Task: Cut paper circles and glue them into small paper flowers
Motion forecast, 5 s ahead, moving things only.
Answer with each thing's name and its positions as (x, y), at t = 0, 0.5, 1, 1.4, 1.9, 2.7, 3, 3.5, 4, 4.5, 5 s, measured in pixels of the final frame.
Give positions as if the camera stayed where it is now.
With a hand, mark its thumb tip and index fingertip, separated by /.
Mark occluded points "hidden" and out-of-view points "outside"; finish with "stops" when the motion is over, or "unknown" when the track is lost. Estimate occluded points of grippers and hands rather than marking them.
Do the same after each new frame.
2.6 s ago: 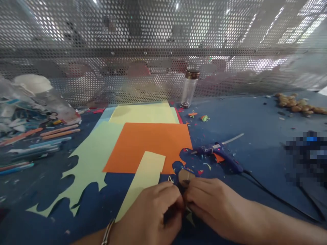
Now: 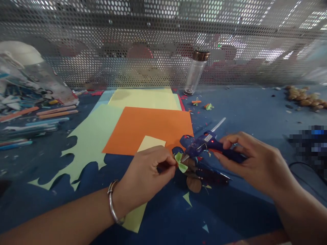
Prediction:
green and orange paper flower: (180, 162) (180, 164) (180, 164) (180, 164) (180, 164) (161, 135) (165, 141) (166, 142) (166, 142) (175, 152) (179, 162)
blue hot glue gun: (208, 143) (208, 145) (208, 145) (209, 145) (209, 144) (216, 134) (217, 138) stops
tiny curled yellow paper sliver: (169, 164) (169, 164) (169, 164) (169, 164) (169, 164) (169, 164) (169, 164) (169, 164) (168, 165) (186, 160) (185, 165)
left hand: (169, 165)/(173, 172) (170, 167)/(173, 174) (170, 167)/(173, 175) (169, 167)/(172, 175) (168, 167)/(172, 174) (161, 140)/(156, 141) (164, 146)/(160, 145) (164, 147)/(160, 146) (165, 147)/(161, 146) (166, 154)/(168, 153) (167, 161)/(173, 166)
right hand: (218, 152)/(226, 151) (217, 153)/(230, 157) (217, 154)/(233, 160) (219, 154)/(237, 162) (219, 154)/(239, 163) (224, 141)/(244, 149) (222, 143)/(239, 146) (187, 166)/(189, 169) (173, 165)/(176, 171) (193, 159)/(190, 162) (193, 165)/(191, 168)

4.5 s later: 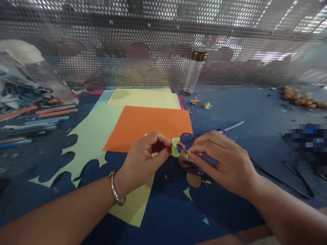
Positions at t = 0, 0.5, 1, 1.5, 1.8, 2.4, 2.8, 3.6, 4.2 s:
green and orange paper flower: (175, 147) (179, 157) (182, 161) (183, 161) (178, 149) (182, 153) (183, 157) (184, 161) (184, 156)
tiny curled yellow paper sliver: (186, 155) (185, 160) (184, 162) (185, 162) (184, 149) (185, 155) stops
left hand: (167, 149)/(169, 148) (167, 157)/(174, 161) (168, 161)/(175, 165) (171, 162)/(176, 165) (169, 153)/(172, 153) (172, 154)/(178, 157) (172, 156)/(177, 161) (174, 162)/(178, 164) (179, 156)/(179, 157)
right hand: (193, 153)/(191, 156) (193, 159)/(191, 163) (192, 161)/(188, 165) (191, 162)/(188, 163) (193, 153)/(190, 151) (189, 158)/(186, 156) (189, 158)/(186, 157) (190, 159)/(187, 154) (192, 162)/(189, 161)

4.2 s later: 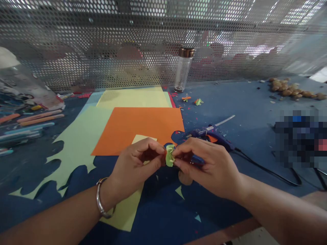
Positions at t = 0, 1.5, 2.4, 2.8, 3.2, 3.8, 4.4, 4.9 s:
green and orange paper flower: (170, 155) (168, 154) (165, 151) (168, 155) (168, 156) (169, 159) (170, 159) (171, 162)
thin blue stick tool: hidden hidden (218, 127) (235, 145) (239, 148) (242, 152) stops
left hand: (165, 155)/(165, 157) (169, 156)/(161, 155) (165, 154)/(158, 154) (165, 156)/(161, 159) (166, 158)/(161, 161) (166, 160)/(161, 162) (167, 159)/(162, 162) (168, 162)/(164, 165)
right hand: (178, 161)/(175, 160) (185, 153)/(183, 155) (203, 138)/(205, 139) (213, 149)/(214, 149) (215, 151)/(217, 153) (214, 154)/(218, 157) (214, 154)/(217, 159) (215, 156)/(217, 159)

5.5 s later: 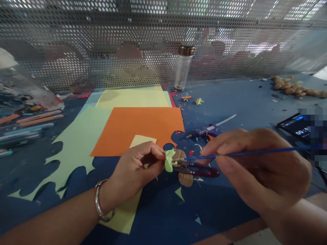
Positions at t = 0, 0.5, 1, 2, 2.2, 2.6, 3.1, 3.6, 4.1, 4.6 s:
thin blue stick tool: (246, 152) (241, 148) (245, 151) (246, 154) (247, 156) (248, 157) (249, 156) (245, 152) (242, 147) (236, 142)
left hand: (164, 161)/(161, 164) (162, 159)/(161, 163) (163, 159)/(164, 166) (163, 162)/(165, 168) (162, 161)/(162, 167) (165, 162)/(165, 170) (165, 163)/(168, 171) (167, 160)/(163, 163) (168, 161)/(163, 165) (166, 164)/(164, 168)
right hand: (218, 156)/(222, 158) (218, 154)/(220, 153) (219, 157)/(222, 157) (216, 159)/(222, 158) (217, 159)/(224, 159) (218, 160)/(221, 161) (221, 158)/(223, 164) (219, 156)/(223, 157) (217, 154)/(221, 152) (217, 151)/(222, 146)

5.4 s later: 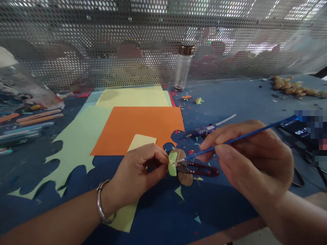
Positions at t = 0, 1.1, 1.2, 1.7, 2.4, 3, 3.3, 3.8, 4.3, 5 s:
green and orange paper flower: (173, 163) (167, 150) (168, 151) (169, 152) (169, 151) (180, 132) (195, 112) (197, 105) stops
thin blue stick tool: (236, 140) hidden hidden hidden hidden (203, 169) stops
left hand: (167, 164)/(165, 169) (159, 154)/(159, 159) (160, 155)/(160, 161) (162, 155)/(159, 153) (160, 157)/(158, 153) (168, 172)/(153, 180) (168, 178)/(154, 184) (168, 181)/(155, 187) (160, 170)/(151, 178) (149, 151)/(139, 133)
right hand: (217, 149)/(221, 144) (179, 158)/(180, 158) (177, 159)/(178, 161) (180, 155)/(180, 160) (180, 156)/(178, 159) (191, 136)/(190, 139) (201, 116)/(202, 118) (201, 108)/(203, 111) (193, 138)/(196, 139) (196, 161)/(200, 164)

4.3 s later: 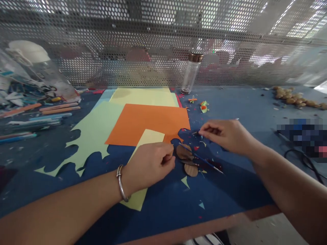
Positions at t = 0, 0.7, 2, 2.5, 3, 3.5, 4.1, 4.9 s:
dark red-handled snips: (204, 163) (204, 163) (209, 149) (212, 145) (210, 136) (197, 153) (200, 155) (200, 155)
yellow paper strip: (143, 168) (143, 168) (139, 169) (139, 168) (141, 166) (140, 173) (132, 186) (132, 186)
orange paper sheet: (150, 124) (150, 124) (150, 124) (150, 124) (150, 124) (150, 124) (150, 124) (162, 115)
left hand: (171, 158)/(163, 163) (160, 142)/(150, 127) (165, 161)/(160, 128) (161, 160)/(148, 143) (161, 163)/(164, 139) (166, 165)/(162, 154) (155, 146)/(160, 132) (162, 99)/(162, 96)
right hand: (201, 133)/(202, 135) (202, 154)/(206, 158) (202, 152)/(211, 154) (204, 144)/(212, 147) (202, 143)/(208, 137) (189, 161)/(186, 150) (192, 163)/(190, 151) (193, 163)/(189, 151)

